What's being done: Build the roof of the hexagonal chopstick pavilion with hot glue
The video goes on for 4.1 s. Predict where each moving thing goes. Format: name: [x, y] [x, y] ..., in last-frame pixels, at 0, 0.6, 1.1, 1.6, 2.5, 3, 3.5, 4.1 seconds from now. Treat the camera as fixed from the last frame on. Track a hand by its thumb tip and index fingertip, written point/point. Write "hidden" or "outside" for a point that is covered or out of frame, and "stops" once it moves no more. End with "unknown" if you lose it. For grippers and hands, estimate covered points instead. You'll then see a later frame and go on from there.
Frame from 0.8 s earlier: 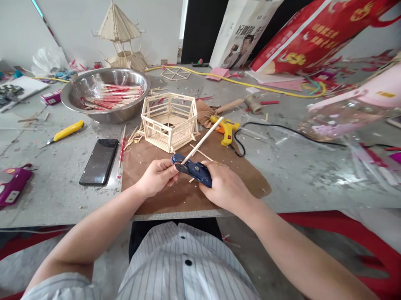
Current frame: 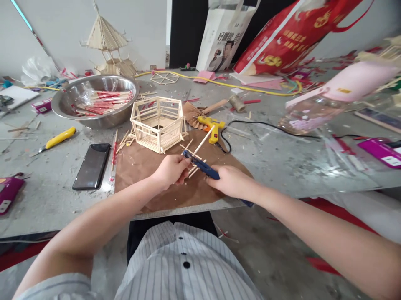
blue-handled cutting shears: [213, 173] [218, 172] [214, 172] [225, 168] [239, 168] stops
wooden chopstick piece: [203, 142] [202, 143] hidden hidden hidden hidden [216, 95] [160, 120]
left hand: [189, 160]/[190, 169] [186, 163]/[184, 164] [184, 163]/[183, 162] [177, 162]/[178, 162] [185, 163]/[182, 162] [190, 164]/[187, 166] [155, 120]/[157, 119] [145, 110]/[150, 109]
right hand: [208, 178]/[209, 180] [201, 155]/[213, 176] [198, 157]/[212, 176] [212, 157]/[217, 170] [220, 117]/[217, 117] unknown

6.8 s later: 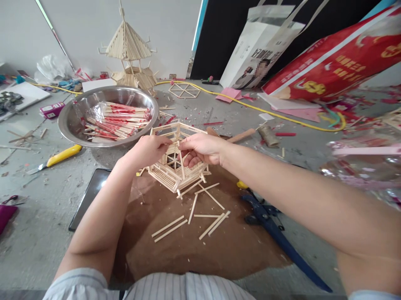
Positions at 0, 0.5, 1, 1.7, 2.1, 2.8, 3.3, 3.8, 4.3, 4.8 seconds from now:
wooden chopstick piece: [207, 187] [207, 187] [207, 187] [207, 187] [202, 190] [202, 142] [197, 139] [193, 145] [192, 143] [186, 143]
right hand: [178, 149]/[179, 148] [200, 130]/[196, 134] [186, 138]/[184, 141] [196, 129]/[192, 134] [211, 192]/[207, 191] [206, 146]/[198, 140] [197, 145]/[192, 142] [196, 159]/[191, 145] [195, 154]/[192, 148] [197, 149]/[187, 144]

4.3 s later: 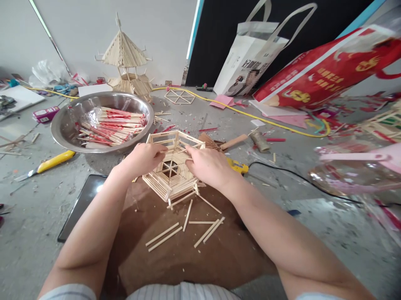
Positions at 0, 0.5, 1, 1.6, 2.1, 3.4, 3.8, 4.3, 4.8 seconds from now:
yellow hot glue gun: [238, 167] [238, 167] [238, 167] [238, 167] [238, 167] [238, 167] [237, 168] [244, 169] [261, 160]
wooden chopstick piece: hidden hidden hidden hidden hidden [146, 128] [137, 124] [146, 132] [141, 128]
wooden chopstick piece: [187, 149] [181, 149] [181, 149] [198, 168] hidden [181, 212] stops
left hand: [163, 155]/[167, 154] [163, 155]/[167, 153] [163, 155]/[167, 153] [163, 153]/[168, 148] [179, 159]/[184, 153] [152, 136]/[149, 134] [145, 127]/[141, 133] [152, 132]/[146, 136] [144, 128]/[142, 130]
right hand: [190, 160]/[186, 153] [191, 155]/[182, 149] [191, 156]/[182, 150] [211, 187]/[188, 170] unknown

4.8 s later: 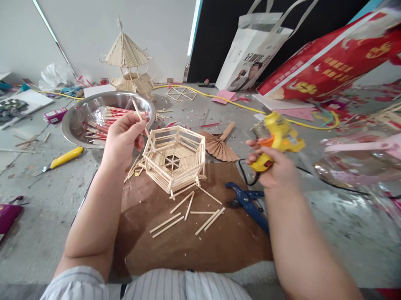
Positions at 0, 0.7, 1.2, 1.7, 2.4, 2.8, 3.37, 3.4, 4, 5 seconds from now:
yellow hot glue gun: [250, 146] [280, 122] [248, 154] [235, 158] [229, 159] [228, 159] [225, 160] [225, 160] [223, 159] [220, 154]
wooden chopstick piece: [143, 123] [156, 135] [167, 140] [168, 141] [168, 141] [169, 141] [168, 140] [168, 140] [168, 141] [171, 142]
left hand: [146, 123]/[144, 125] [159, 130]/[152, 131] [170, 136]/[163, 136] [170, 137]/[165, 137] [171, 137]/[165, 137] [172, 137]/[165, 137] [172, 136]/[164, 137] [172, 136]/[164, 137] [174, 136]/[163, 138] [175, 137]/[171, 134]

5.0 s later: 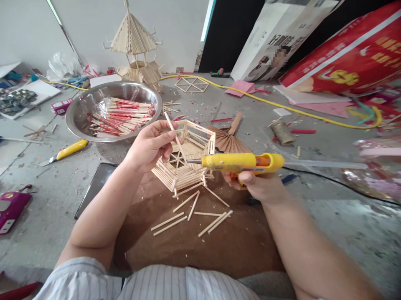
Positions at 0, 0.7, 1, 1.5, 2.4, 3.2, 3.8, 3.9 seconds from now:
yellow hot glue gun: [241, 163] [241, 162] [242, 162] [240, 162] [240, 159] [227, 170] stops
wooden chopstick piece: [176, 137] [174, 135] [172, 133] [173, 134] [174, 134] [174, 148] [178, 152] [178, 152]
left hand: [181, 133]/[176, 129] [179, 130]/[169, 130] [179, 129]/[167, 130] [181, 128]/[168, 131] [180, 129]/[173, 127] [182, 145]/[179, 141] [184, 150]/[180, 146] [183, 150]/[180, 146]
right hand: [240, 174]/[229, 176] [238, 173]/[229, 176] [238, 174]/[232, 179] [236, 172]/[234, 178] [238, 170]/[229, 176] [224, 181]/[223, 184] [219, 182]/[212, 179] [218, 182]/[211, 178]

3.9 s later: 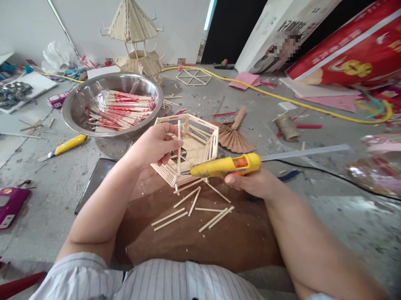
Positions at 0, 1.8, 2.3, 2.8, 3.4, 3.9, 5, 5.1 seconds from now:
yellow hot glue gun: [227, 166] [235, 162] [229, 165] [228, 166] [227, 166] [231, 168] stops
right hand: [221, 178]/[213, 174] [231, 174]/[232, 178] [224, 177]/[223, 178] [223, 177]/[223, 181] [222, 179]/[220, 181] [226, 182]/[221, 178] [227, 181]/[219, 174] [226, 182]/[218, 175]

